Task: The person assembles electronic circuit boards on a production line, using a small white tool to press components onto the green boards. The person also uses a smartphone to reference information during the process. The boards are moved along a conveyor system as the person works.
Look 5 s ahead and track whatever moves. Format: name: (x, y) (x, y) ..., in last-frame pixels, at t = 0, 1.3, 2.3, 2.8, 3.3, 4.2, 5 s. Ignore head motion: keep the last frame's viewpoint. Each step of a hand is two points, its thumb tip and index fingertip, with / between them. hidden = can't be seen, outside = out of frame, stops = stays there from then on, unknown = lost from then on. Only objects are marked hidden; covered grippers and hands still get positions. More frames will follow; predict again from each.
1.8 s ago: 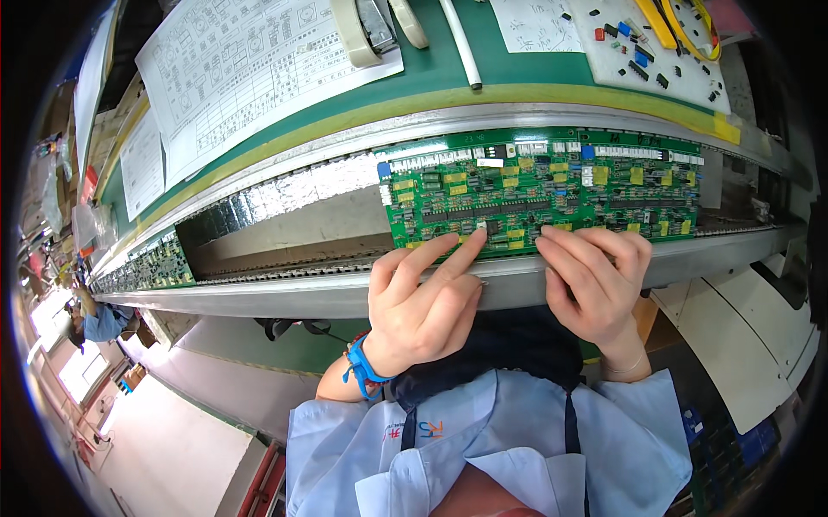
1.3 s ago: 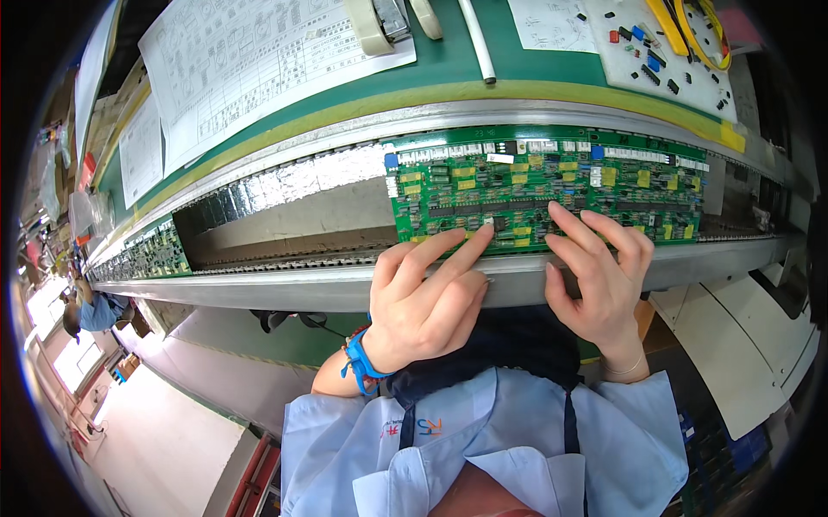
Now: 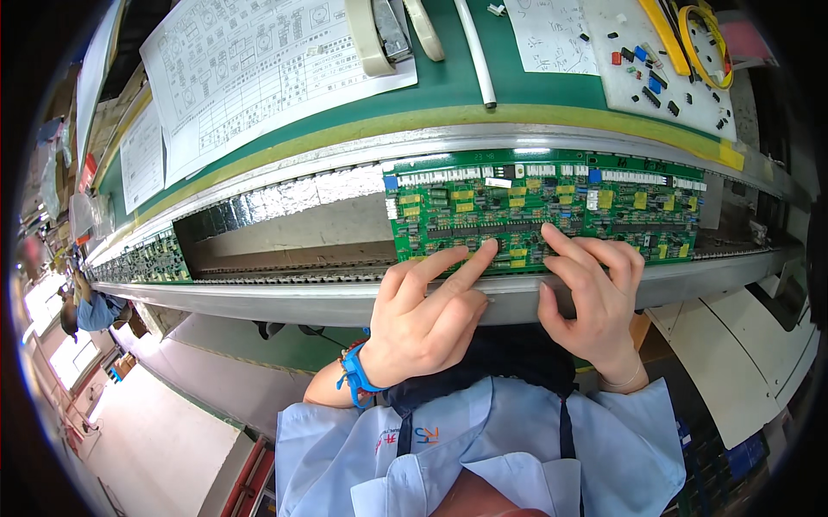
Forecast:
small white tool: hidden hidden (434, 314) (422, 291) (425, 286) (426, 288) (428, 293)
left hand: (470, 297)/(467, 298) (458, 298)/(463, 303) (421, 314)/(410, 307) (408, 288)/(407, 285) (409, 286)/(408, 282) (410, 287)/(409, 284) (417, 283)/(409, 283)
right hand: (551, 281)/(553, 262) (554, 280)/(556, 256) (575, 266)/(578, 254) (561, 242)/(570, 191) (616, 236)/(627, 206) (621, 225)/(618, 185) (581, 261)/(569, 244)

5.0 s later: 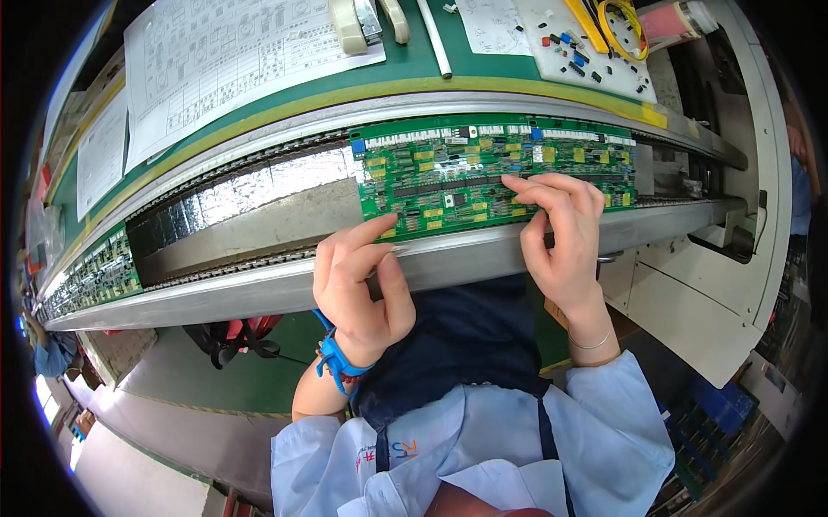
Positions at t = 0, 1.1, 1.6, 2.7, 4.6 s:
smartphone in red case: hidden hidden (719, 95) (601, 48) (561, 7)
small white tool: (399, 252) hidden hidden hidden (437, 261)
left hand: (386, 247)/(380, 241) (393, 252)/(390, 246) (399, 257)/(392, 247) (391, 252)/(389, 250) (417, 262)/(422, 261)
right hand: (535, 216)/(523, 197) (518, 224)/(495, 199) (494, 234)/(476, 215) (613, 92)/(636, 30) (504, 249)/(496, 236)

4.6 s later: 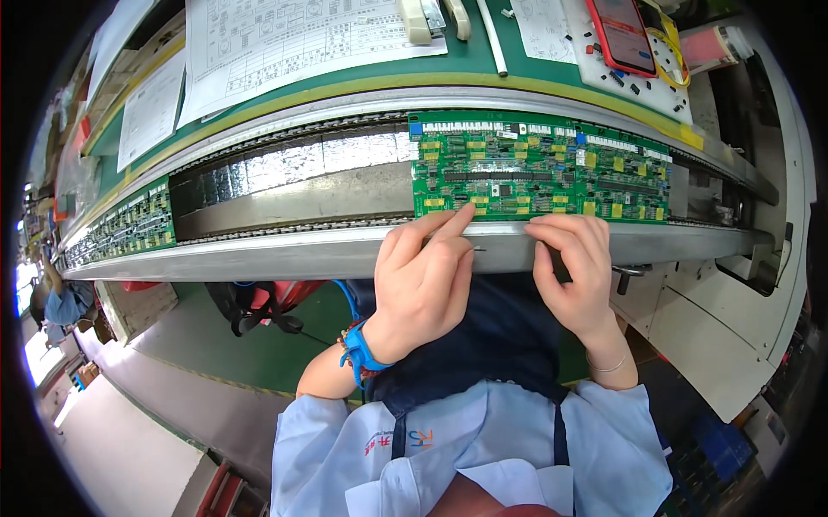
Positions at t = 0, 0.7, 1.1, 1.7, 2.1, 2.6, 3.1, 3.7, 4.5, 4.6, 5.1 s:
small white tool: (476, 248) (472, 251) (465, 247) (454, 241) (449, 241) (442, 241) (438, 241) (442, 241) (386, 239) (379, 239) (343, 238)
left hand: (457, 247)/(463, 246) (453, 255)/(454, 252) (445, 249)/(444, 246) (436, 243)/(441, 240) (433, 241)/(438, 240) (429, 241)/(435, 238) (424, 240)/(429, 240) (423, 241)/(432, 237) (431, 241)/(434, 238) (430, 237)/(435, 231) (358, 226)/(358, 219)
right hand: (540, 246)/(534, 231) (532, 246)/(523, 227) (510, 242)/(490, 215) (555, 257)/(543, 238) (544, 259)/(535, 240) (545, 265)/(543, 238) (564, 250)/(565, 224) (557, 240)/(553, 210) (549, 223)/(546, 214) (548, 222)/(545, 213) (478, 242)/(476, 221)

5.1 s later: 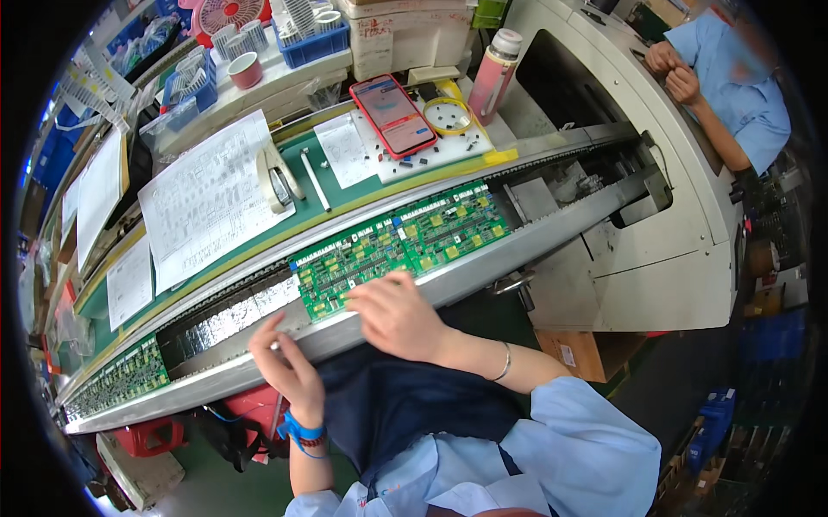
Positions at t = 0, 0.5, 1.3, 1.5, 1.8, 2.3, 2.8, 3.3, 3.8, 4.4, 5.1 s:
green circuit board: (399, 248) (403, 244) (495, 213) (521, 201) (537, 199) (548, 196) (571, 189) (587, 182) (589, 183) (620, 167) (652, 163)
small white tool: (276, 345) (250, 316) (250, 323) (249, 323) (248, 321) (247, 322) hidden hidden hidden hidden hidden
left hand: (282, 335)/(282, 331) (239, 325)/(243, 316) stops
right hand: (365, 323)/(354, 308) (299, 357)/(283, 328) (382, 306)/(385, 269) (411, 284)/(418, 249) (428, 269)/(440, 236) (442, 257)/(457, 223) (463, 244)/(477, 215) (478, 228)/(493, 205) (483, 224)/(498, 204) (541, 192)/(555, 188) (527, 188)/(529, 168)

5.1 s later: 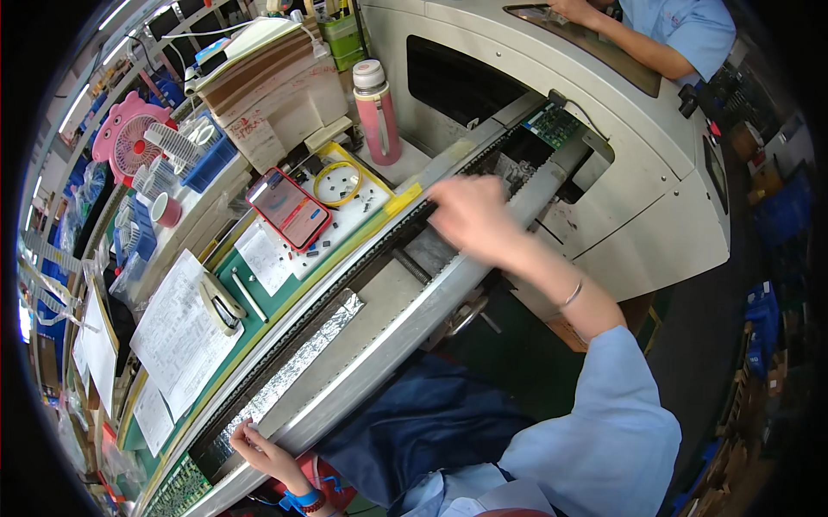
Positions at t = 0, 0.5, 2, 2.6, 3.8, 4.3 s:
small white tool: hidden hidden hidden hidden (251, 366) (238, 333)
left hand: (245, 429)/(248, 426) (253, 418)/(258, 419) (273, 410)/(271, 412) (271, 406)/(269, 406) (242, 370)/(245, 366) (231, 334)/(233, 333)
right hand: (439, 217)/(434, 195) outside outside unknown

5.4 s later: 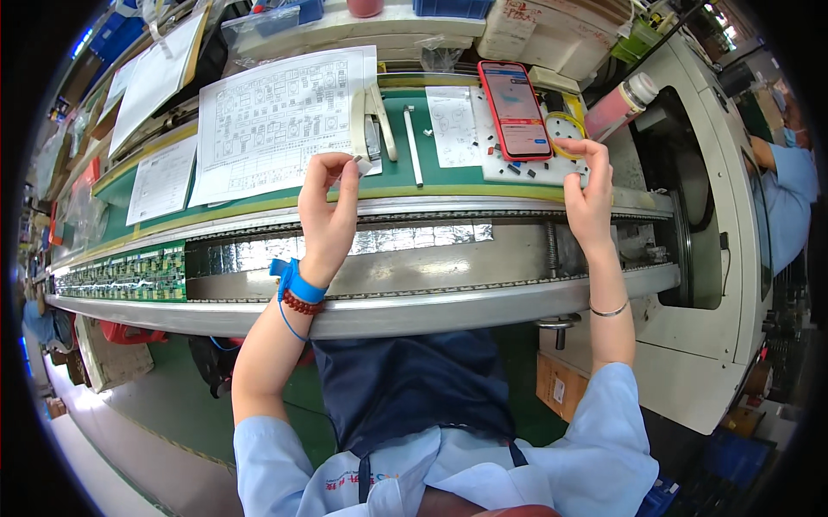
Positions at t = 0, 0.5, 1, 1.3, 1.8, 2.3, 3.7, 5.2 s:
small white tool: (361, 163) (357, 159) (355, 159) (358, 159) (346, 159) (344, 270) (319, 277) (320, 279)
left hand: (353, 167)/(351, 163) (348, 165)/(345, 158) (347, 165)/(345, 158) (349, 165)/(347, 158) (344, 158)/(341, 152) (349, 273)/(344, 272) (318, 284)/(309, 269) (318, 285)/(308, 272)
right hand: (573, 174)/(570, 146) (567, 165)/(564, 144) (563, 170)/(563, 150) (550, 171)/(542, 145) (566, 161)/(567, 136) (542, 145)/(559, 126) (534, 150)/(540, 121) (525, 130)/(527, 102)

